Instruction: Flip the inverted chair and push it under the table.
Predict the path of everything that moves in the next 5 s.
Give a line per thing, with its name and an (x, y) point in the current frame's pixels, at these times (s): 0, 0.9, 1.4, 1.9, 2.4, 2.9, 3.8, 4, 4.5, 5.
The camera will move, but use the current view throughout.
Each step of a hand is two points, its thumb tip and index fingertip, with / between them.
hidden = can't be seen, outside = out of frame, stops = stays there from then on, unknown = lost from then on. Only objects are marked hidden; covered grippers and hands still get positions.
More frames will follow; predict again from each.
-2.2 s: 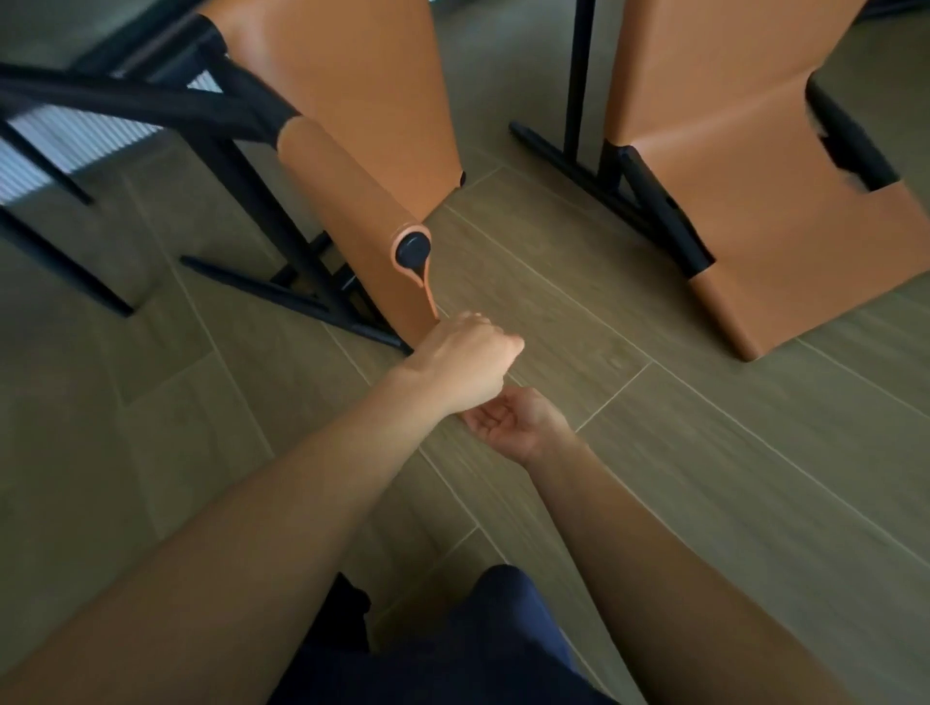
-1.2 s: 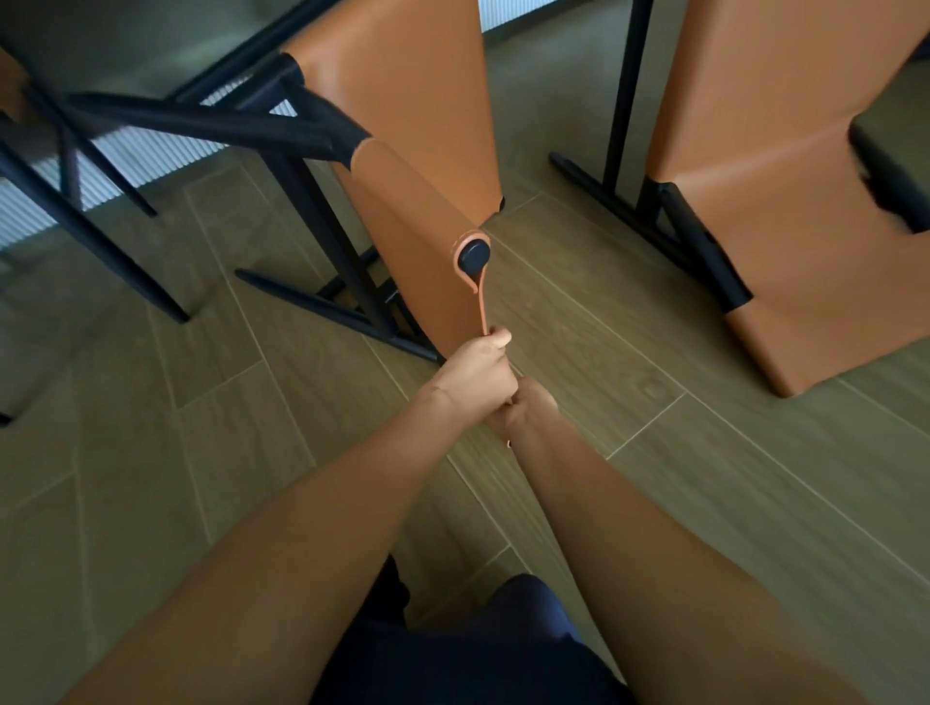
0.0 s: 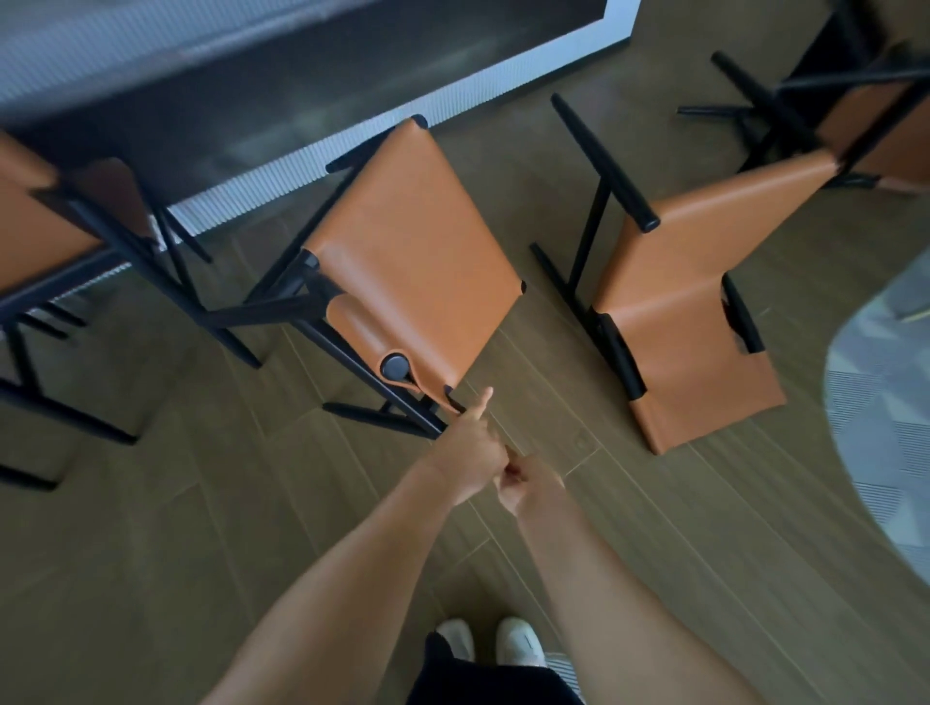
tan leather chair with black frame: (392, 298) (346, 259) (254, 226) (215, 207) (202, 195) (161, 197) (179, 262) (172, 269) (131, 270) (191, 253)
left hand: (484, 430)/(477, 455) (378, 346)/(390, 348) (281, 282)/(294, 301) (198, 231)/(201, 254) (142, 190)/(162, 196) (95, 211)/(118, 212) (92, 316)/(119, 314) (102, 327)/(126, 307) (16, 307)/(42, 305) (105, 282)/(131, 301)
right hand: (498, 454)/(501, 442) (473, 390)/(458, 389) (403, 351)/(385, 355) (335, 317)/(338, 319) (289, 216)/(303, 208) (231, 198)/(243, 182) (229, 266)/(242, 277) (238, 272)/(244, 282) (254, 284)/(263, 299) (254, 250)/(262, 268)

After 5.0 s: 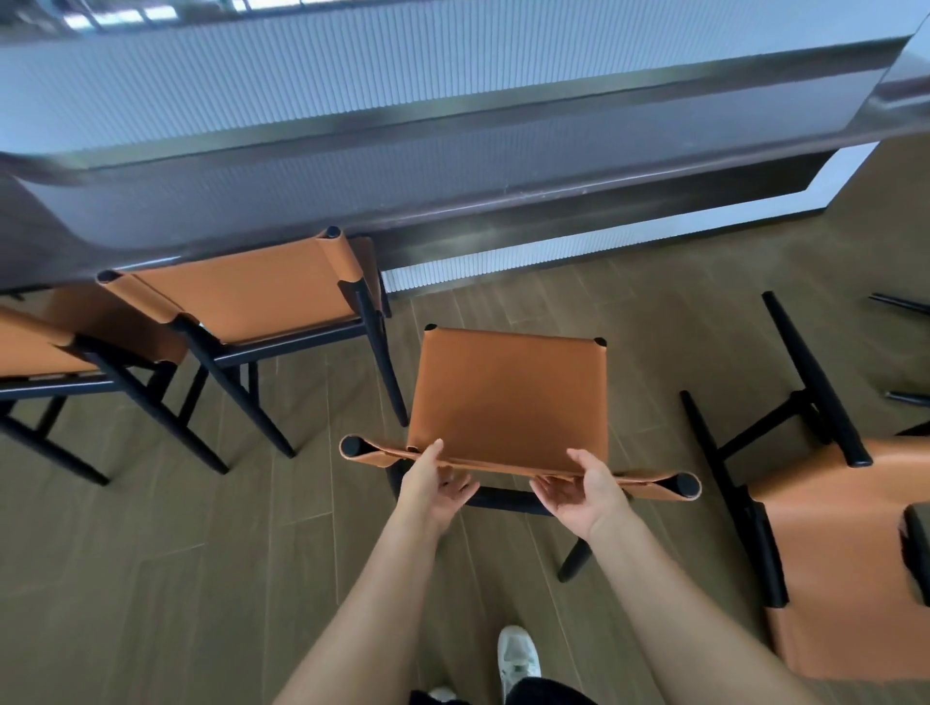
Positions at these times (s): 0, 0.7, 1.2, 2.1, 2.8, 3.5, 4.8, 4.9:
tan leather chair with black frame: (509, 433) (519, 418) (520, 361) (522, 286) (524, 270) (526, 260) (488, 189) (483, 200)
left hand: (451, 442)/(450, 451) (459, 440)/(454, 437) (467, 340)/(469, 338) (483, 232)/(483, 234) (485, 204)/(488, 205) (488, 187)/(490, 186) (446, 149)/(444, 140) (448, 170)/(446, 163)
right hand: (558, 449)/(555, 460) (557, 449)/(556, 449) (566, 350)/(565, 343) (568, 243)/(569, 236) (566, 218)/(566, 214) (565, 201)/(564, 194) (519, 143)/(520, 133) (516, 162)/(517, 152)

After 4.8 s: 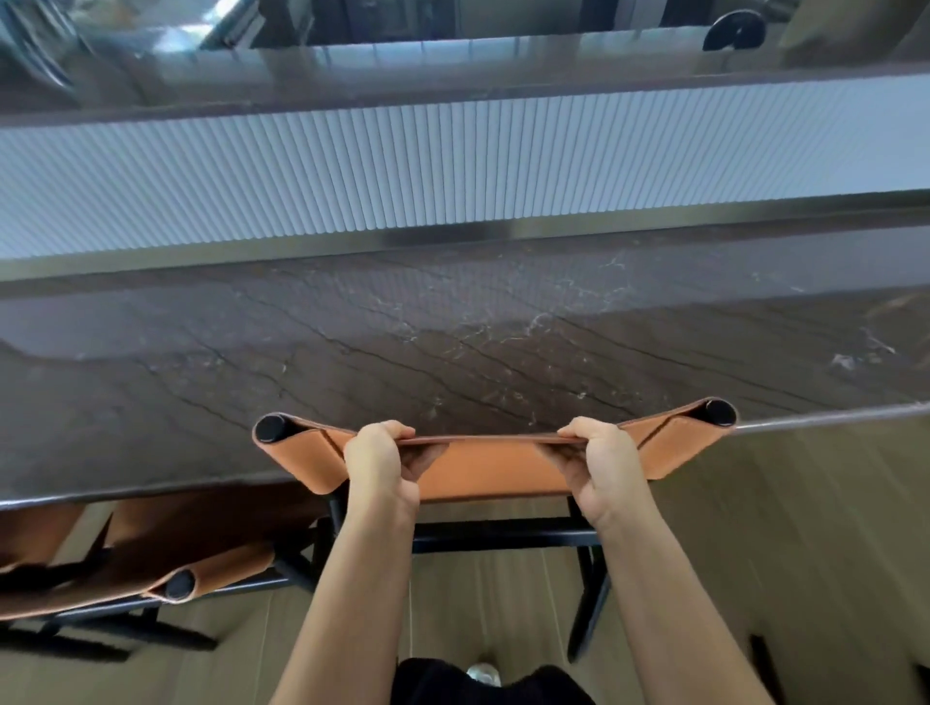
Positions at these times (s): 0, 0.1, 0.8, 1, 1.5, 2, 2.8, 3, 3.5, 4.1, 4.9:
tan leather chair with black frame: (491, 477) (484, 478) (473, 489) (475, 496) (501, 528) (505, 529) (485, 527) stops
left hand: (414, 433)/(410, 426) (417, 457)/(414, 447) (413, 477)/(410, 467) (413, 505)/(411, 495) (457, 574)/(448, 563) (459, 572)/(455, 570) (447, 635)/(472, 625) (454, 700)/(482, 686) outside unknown
right hand: (556, 432)/(560, 426) (548, 446)/(552, 436) (536, 465)/(541, 455) (539, 492)/(544, 482) (579, 552)/(581, 542) (587, 548)/(579, 553) (617, 623)/(590, 610) outside outside unknown

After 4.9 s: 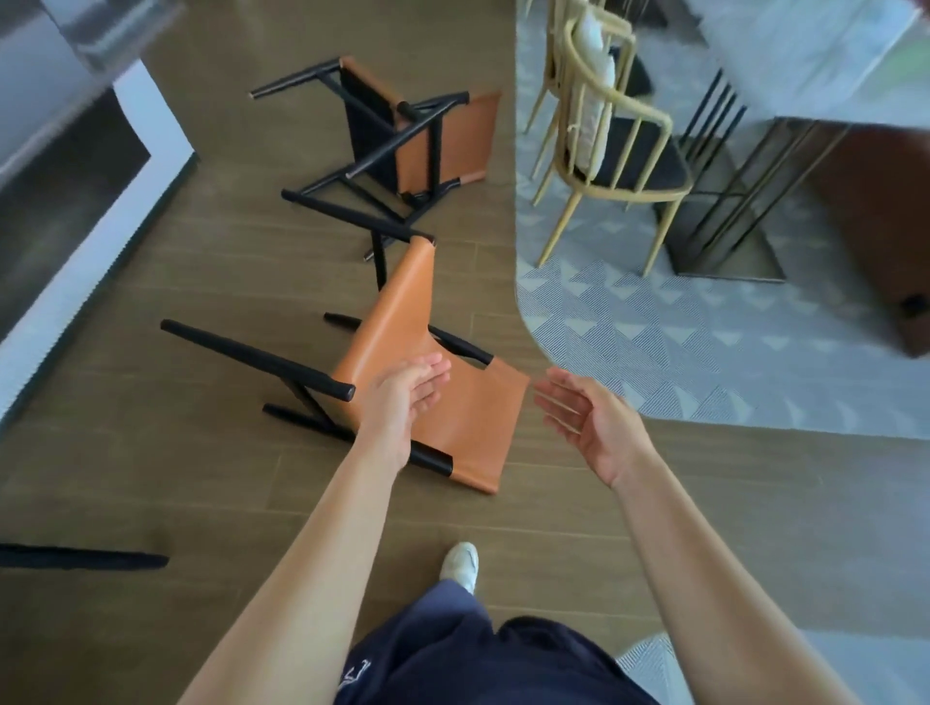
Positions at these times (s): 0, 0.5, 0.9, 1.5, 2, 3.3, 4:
left hand: (427, 367)/(440, 356) (495, 266)/(504, 258) (542, 231)/(546, 219) (541, 251)/(545, 239) (532, 256)/(527, 242) (502, 346)/(504, 346) (484, 395)/(484, 394)
right hand: (566, 380)/(546, 374) (610, 279)/(594, 277) (631, 206)/(615, 212) (606, 221)/(594, 229) (577, 204)/(568, 214) (517, 326)/(511, 336) (482, 388)/(483, 397)

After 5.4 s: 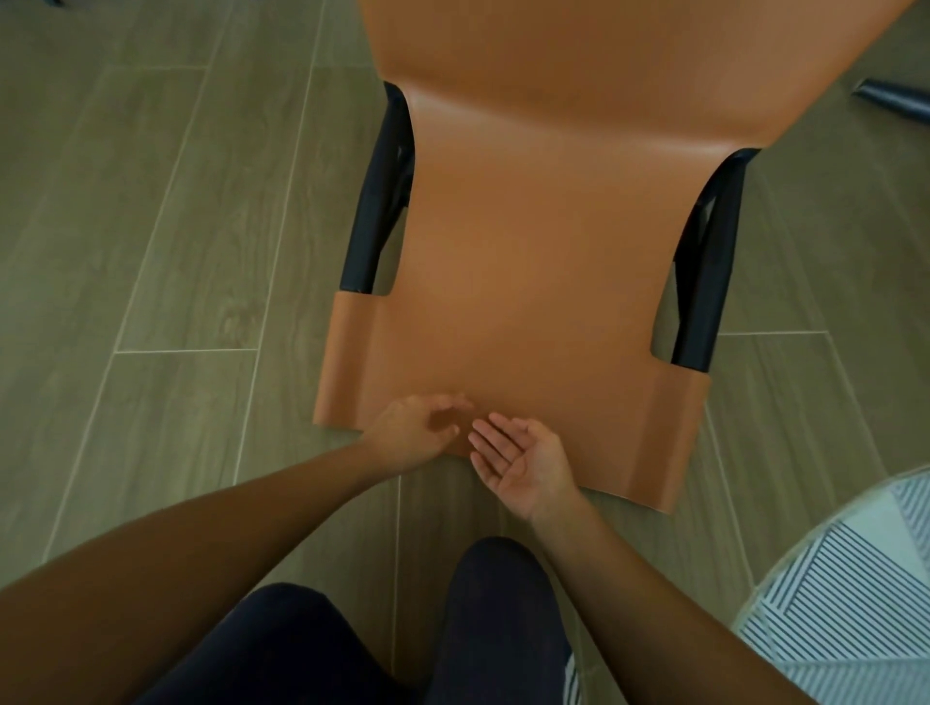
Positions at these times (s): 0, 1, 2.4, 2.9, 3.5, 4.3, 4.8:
tan leather chair with black frame: (567, 145) (567, 145) (567, 145) outside outside outside outside
left hand: (453, 425)/(469, 402) (432, 447)/(457, 403) (250, 178)/(379, 70) unknown
right hand: (508, 423)/(483, 417) (522, 442)/(497, 455) (890, 136)/outside unknown

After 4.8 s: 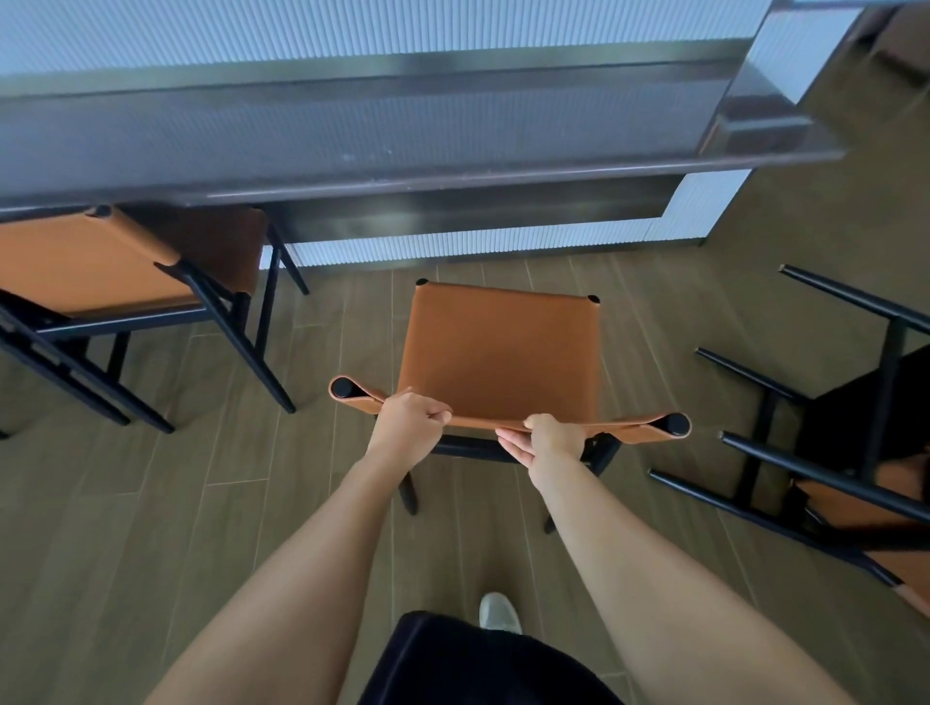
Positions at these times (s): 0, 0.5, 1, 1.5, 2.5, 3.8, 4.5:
tan leather chair with black frame: (497, 390) (500, 388) (506, 384) (508, 384) (514, 315) (520, 195) (446, 127)
left hand: (430, 409)/(450, 422) (434, 405)/(450, 407) (412, 399)/(423, 388) (437, 383)/(429, 396) (457, 308)/(456, 306) (476, 167)/(479, 153) (390, 106)/(389, 89)
right hand: (527, 430)/(539, 418) (530, 428)/(537, 418) (519, 411)/(526, 438) (548, 397)/(551, 413) (558, 316)/(562, 314) (562, 173)/(561, 171) (482, 99)/(484, 92)

